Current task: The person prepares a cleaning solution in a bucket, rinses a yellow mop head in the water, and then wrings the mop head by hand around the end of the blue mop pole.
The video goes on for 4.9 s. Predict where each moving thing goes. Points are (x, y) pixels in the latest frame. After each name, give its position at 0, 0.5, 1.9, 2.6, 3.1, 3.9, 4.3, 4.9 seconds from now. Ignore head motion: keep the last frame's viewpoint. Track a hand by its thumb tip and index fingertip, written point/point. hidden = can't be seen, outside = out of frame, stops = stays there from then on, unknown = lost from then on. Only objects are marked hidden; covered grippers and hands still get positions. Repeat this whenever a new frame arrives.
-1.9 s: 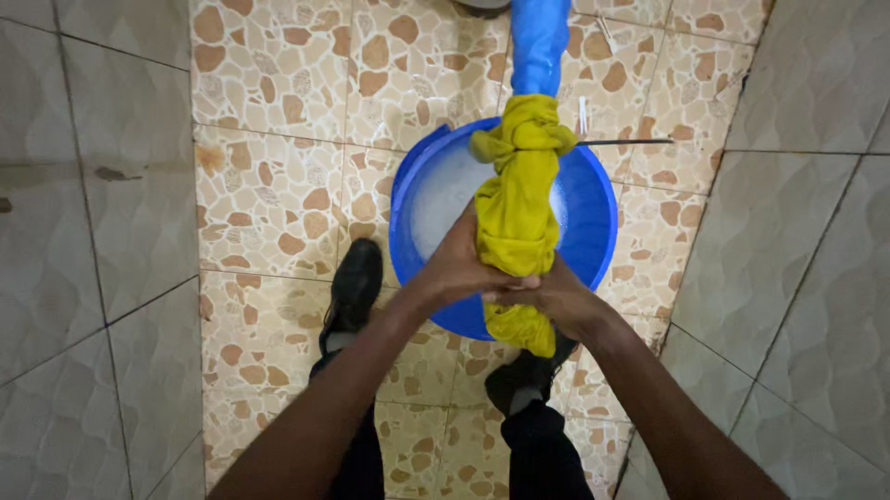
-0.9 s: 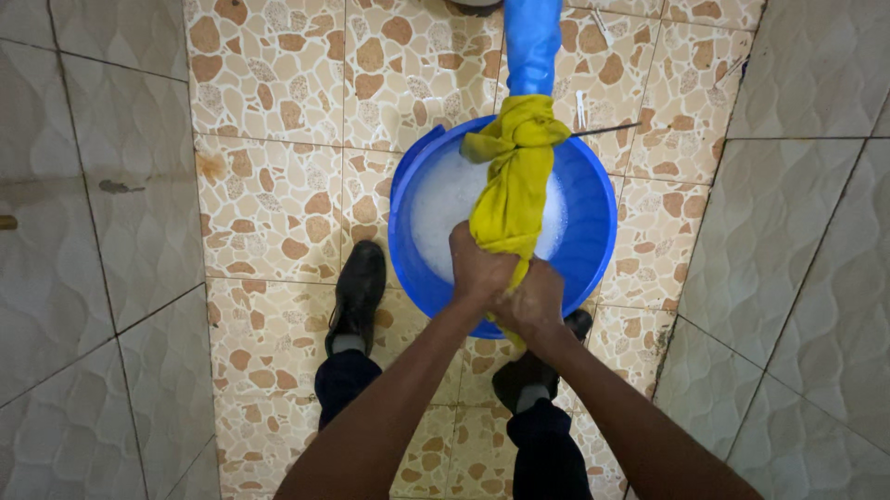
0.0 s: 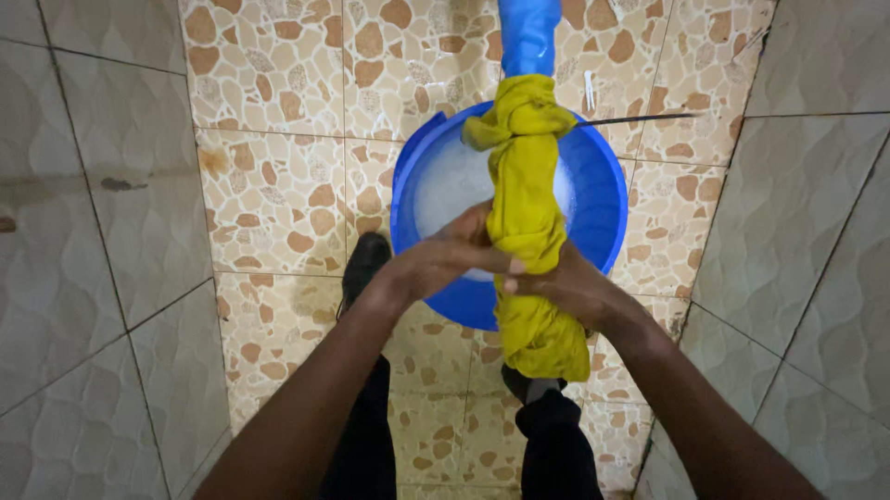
mop with blue pole and yellow cloth head: (527, 139) (524, 152) (547, 175) (548, 151) (537, 148) (548, 149) (553, 138) (540, 169)
left hand: (523, 268)/(545, 218) (576, 193)/(563, 180) (492, 130)/(543, 148) (572, 176)/(576, 170) (567, 166)/(561, 168) (587, 148)/(585, 130) (579, 139)/(575, 152) (576, 132)/(563, 132)
right hand: (499, 294)/(500, 236) (497, 296)/(500, 265) (531, 283)/(528, 276) (510, 287)/(511, 258) (512, 263)/(514, 236) (520, 277)/(509, 257) (514, 261)/(513, 252) (514, 267)/(520, 261)

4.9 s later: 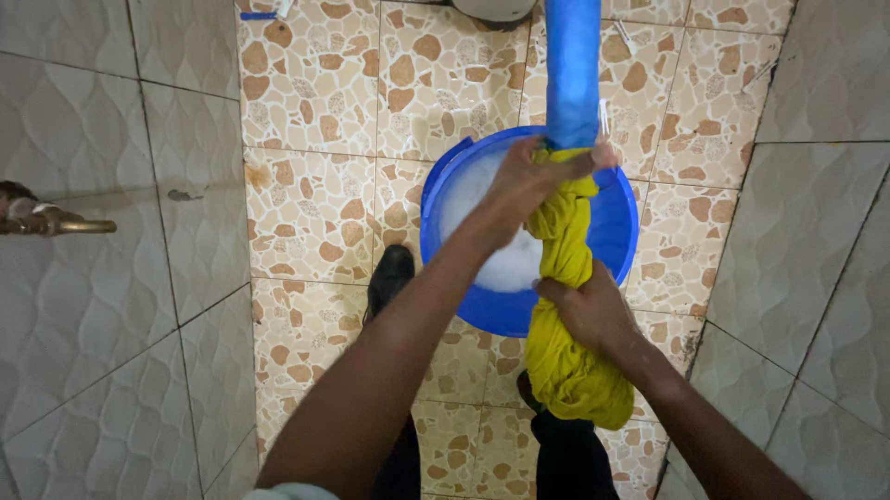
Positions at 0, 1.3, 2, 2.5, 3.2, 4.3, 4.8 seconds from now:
mop with blue pole and yellow cloth head: (567, 192) (557, 209) (558, 220) (572, 200) (539, 180) (562, 155) (573, 154)
left hand: (604, 158)/(590, 157) (594, 115)/(570, 116) (591, 160)/(593, 162) (610, 233)/(599, 224) (559, 208)/(554, 204) (540, 270)/(552, 235) (587, 342)/(583, 305)
right hand: (540, 284)/(546, 279) (534, 300)/(544, 297) (527, 307)/(538, 297) (535, 300)/(538, 269) (506, 274)/(529, 262) (538, 271)/(538, 234) (535, 255)/(541, 223)

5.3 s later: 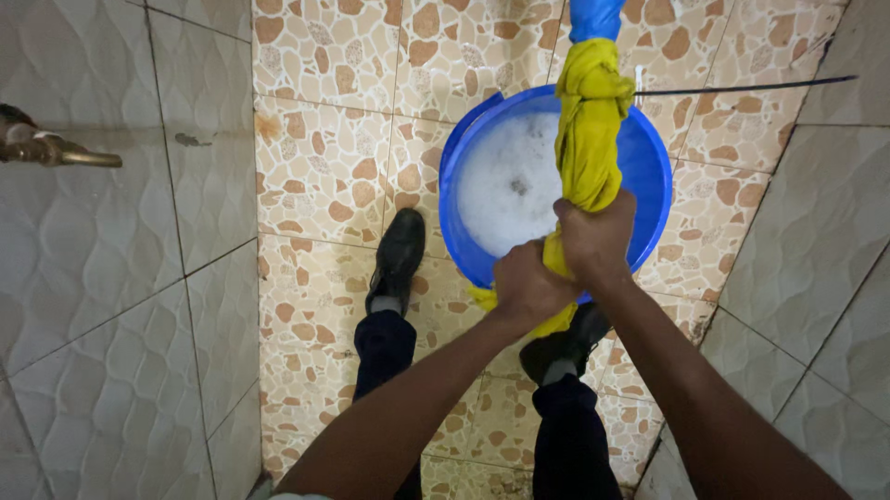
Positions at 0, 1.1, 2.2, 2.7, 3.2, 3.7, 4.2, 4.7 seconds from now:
mop with blue pole and yellow cloth head: (592, 100) (584, 92) (593, 102) (592, 90) (578, 87) (593, 62) (590, 54) (598, 38)
left hand: (592, 285)/(562, 262) (596, 262)/(591, 239) (593, 218)/(567, 203) (591, 212)/(567, 190) (581, 206)/(563, 196) (592, 216)/(566, 178) (578, 210)/(531, 164) (566, 231)/(540, 175)
right hand: (558, 205)/(569, 193) (624, 250)/(553, 236) (518, 257)/(547, 234) (530, 258)/(544, 235) (525, 258)/(543, 241) (539, 279)/(572, 221) outside outside

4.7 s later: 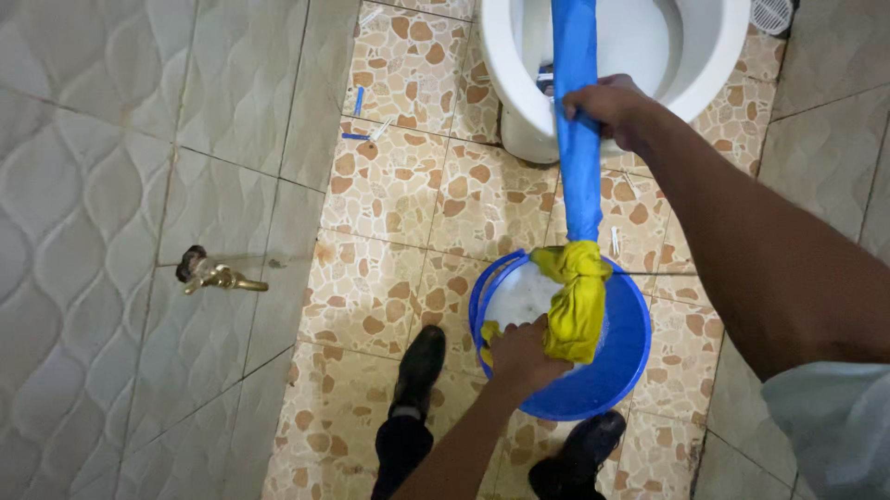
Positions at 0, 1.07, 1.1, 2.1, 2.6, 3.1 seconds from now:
mop with blue pole and yellow cloth head: (583, 222) (633, 264) (636, 261) outside outside outside
left hand: (572, 358)/(547, 311) (593, 474)/(575, 433) (588, 479)/(570, 437) outside outside outside
right hand: (572, 103)/(585, 91) (638, 268)/(643, 268) (644, 274)/(648, 273) outside outside outside

